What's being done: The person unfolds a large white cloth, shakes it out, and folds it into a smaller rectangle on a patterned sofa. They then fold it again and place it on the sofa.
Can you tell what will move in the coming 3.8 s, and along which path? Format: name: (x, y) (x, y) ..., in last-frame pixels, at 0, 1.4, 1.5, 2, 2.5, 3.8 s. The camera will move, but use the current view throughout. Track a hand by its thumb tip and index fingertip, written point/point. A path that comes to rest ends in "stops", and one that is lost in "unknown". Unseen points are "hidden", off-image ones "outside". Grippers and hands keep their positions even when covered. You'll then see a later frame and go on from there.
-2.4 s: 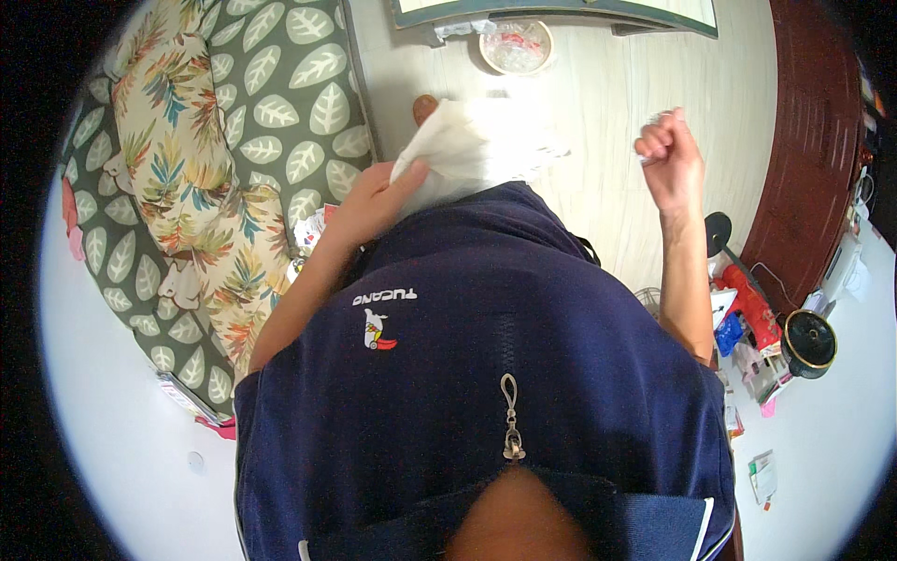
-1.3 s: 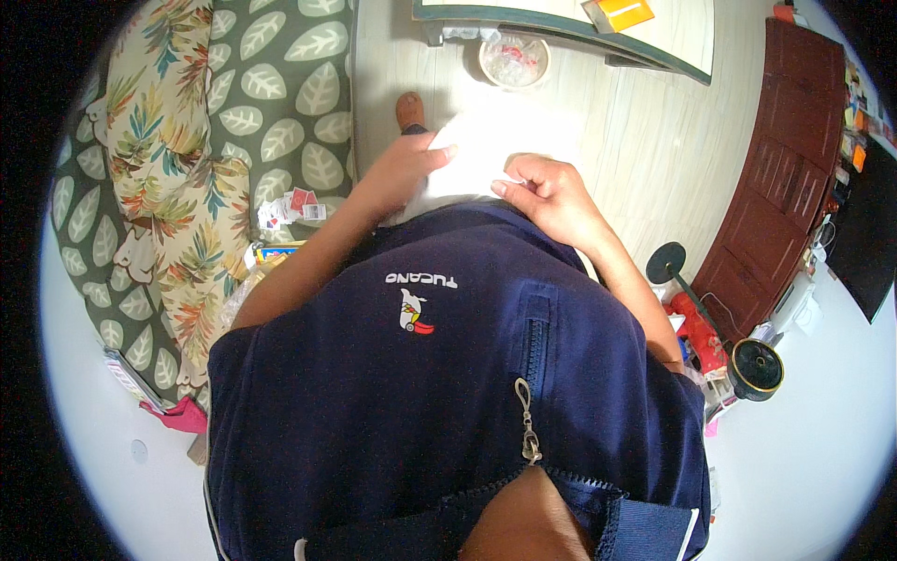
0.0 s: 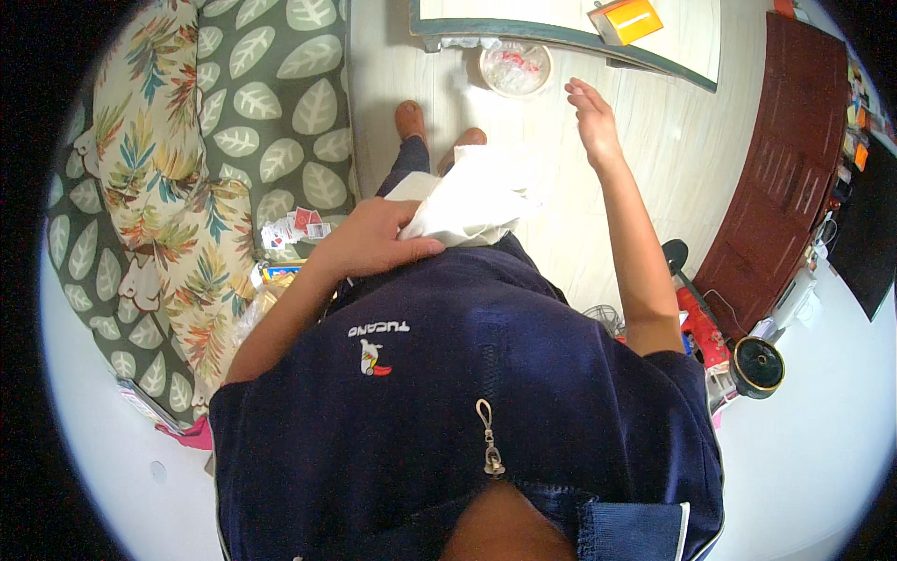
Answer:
white cloth: (469, 199) (427, 139) (443, 136) (497, 233) (509, 238) (493, 234)
left hand: (438, 247)/(431, 221) (433, 190)/(431, 163) (442, 194)/(455, 166) (477, 255)/(502, 235) (474, 262)/(505, 242) (451, 272)/(514, 276)
right hand: (577, 90)/(570, 83) (548, 123)/(547, 110) (539, 164)/(537, 139) (562, 252)/(557, 232) (596, 258)/(592, 245) (518, 185)/(487, 202)

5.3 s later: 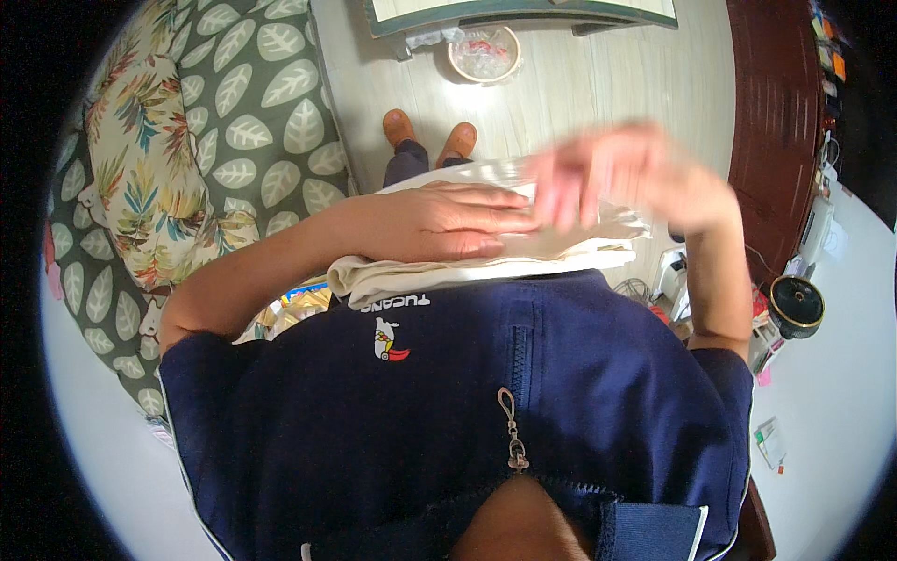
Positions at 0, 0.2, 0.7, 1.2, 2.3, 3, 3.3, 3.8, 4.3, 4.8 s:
white cloth: (484, 224) (488, 224) (501, 195) (491, 206) (506, 210) (495, 207) (492, 199) (492, 240) (487, 243) (486, 236)
left hand: (495, 252)/(530, 227) (507, 313)/(549, 254) (511, 317)/(560, 269) (524, 312)/(573, 278) (513, 326)/(559, 277) (495, 323)/(548, 269) (503, 313)/(553, 264) (526, 234)/(533, 227) (531, 198)/(521, 205) (534, 201)/(522, 203)
right hand: (573, 168)/(519, 146) (498, 169)/(451, 150) (615, 136)/(605, 136) (525, 188)/(532, 205) (586, 197)/(592, 220) (592, 240)/(581, 227) (579, 259)/(566, 244) (579, 191)/(577, 182) (555, 222)/(547, 208) (556, 199)/(552, 203)

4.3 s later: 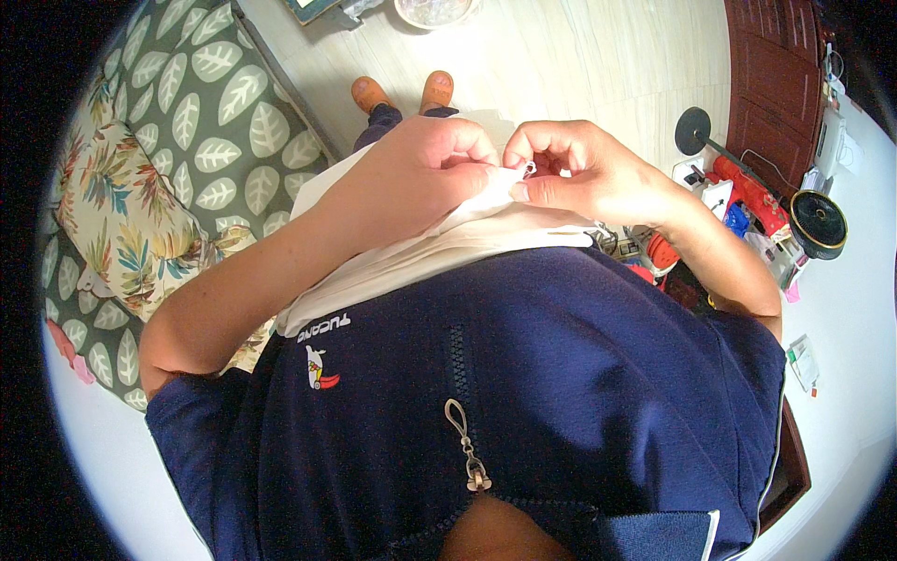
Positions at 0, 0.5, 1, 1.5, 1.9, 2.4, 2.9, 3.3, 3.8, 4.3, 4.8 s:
white cloth: (448, 236) (443, 231) (444, 222) (444, 165) (445, 164) (443, 168) (441, 169) (438, 168) (435, 157) (436, 152) (465, 215)
left hand: (486, 173)/(480, 180) (492, 175)/(480, 179) (487, 164)/(484, 183) (495, 254)/(521, 231) (509, 285)/(535, 233) (505, 286)/(529, 239) (492, 287)/(514, 248) (495, 278)/(524, 235) (501, 268)/(533, 226) (508, 240)/(531, 218) (485, 204)/(505, 155)
right hand: (523, 194)/(511, 178) (514, 170)/(513, 173) (531, 175)/(529, 179) (596, 178)/(589, 163) (568, 201)/(569, 187) (562, 205)/(564, 204) (595, 186)/(607, 190) (489, 153)/(505, 159) (494, 122)/(501, 139) (518, 97)/(516, 110) (507, 118)/(501, 131)

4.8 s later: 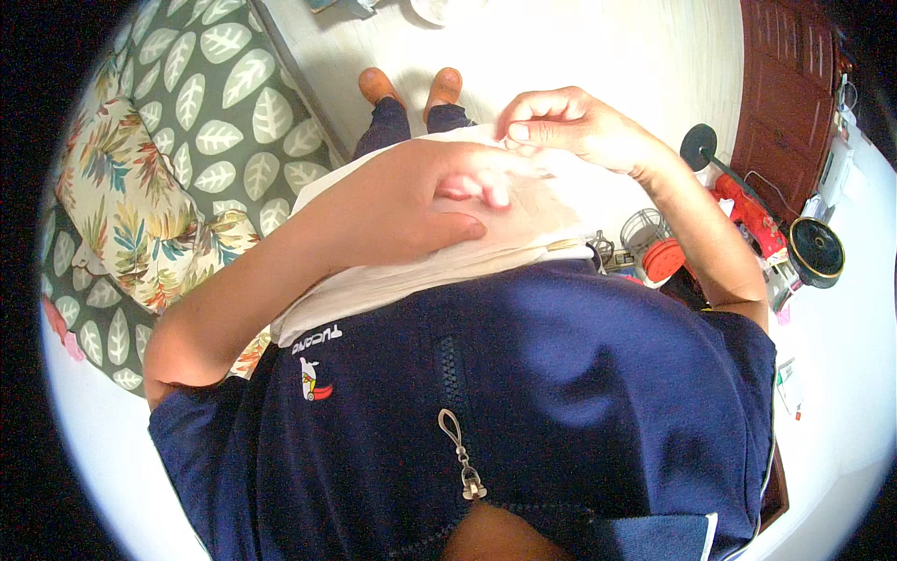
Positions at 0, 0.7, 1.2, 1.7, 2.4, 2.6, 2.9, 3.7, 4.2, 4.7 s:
white cloth: (462, 231) (444, 212) (435, 206) (429, 206) (428, 202) (429, 199) (432, 188) (457, 204) (460, 172) (506, 165)
left hand: (483, 225)/(507, 174) (485, 251)/(490, 190) (484, 242)/(482, 200) (484, 240)/(481, 194) (481, 246)/(503, 185) (488, 247)/(504, 185) (484, 297)/(507, 214) (398, 301)/(432, 212) (424, 173)/(413, 122) (478, 264)/(477, 209)
right hand: (514, 133)/(506, 146) (499, 131)/(514, 155) (497, 146)/(517, 165) (511, 135)/(537, 161) (558, 73)/(541, 79) (552, 100)/(548, 51) (586, 212)/(542, 150) (615, 238)/(563, 220) (474, 42)/(432, 42) (571, 91)/(555, 98)

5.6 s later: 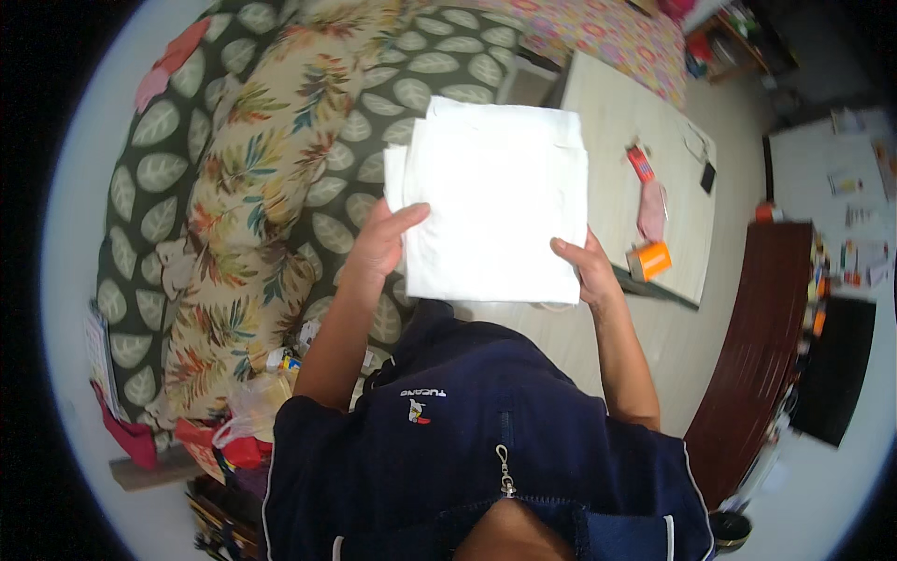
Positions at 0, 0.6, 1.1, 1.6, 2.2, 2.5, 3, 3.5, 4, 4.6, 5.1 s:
white cloth: (493, 202) (395, 146) (354, 88) (383, 76) outside outside stops
left hand: (425, 206)/(431, 181) (335, 163)/(342, 156) (293, 111)/(297, 108) (350, 110)/(351, 122) (319, 211)/(326, 213) (320, 217)/(328, 216) (340, 198)/(349, 198) (353, 214)/(363, 209) (444, 426)/(443, 417) (536, 414)/(530, 404) (499, 467)/(500, 458)
right hand: (554, 241)/(551, 214) (434, 106)/(433, 109) (412, 55)/(402, 70) (394, 26)/(388, 38) unknown

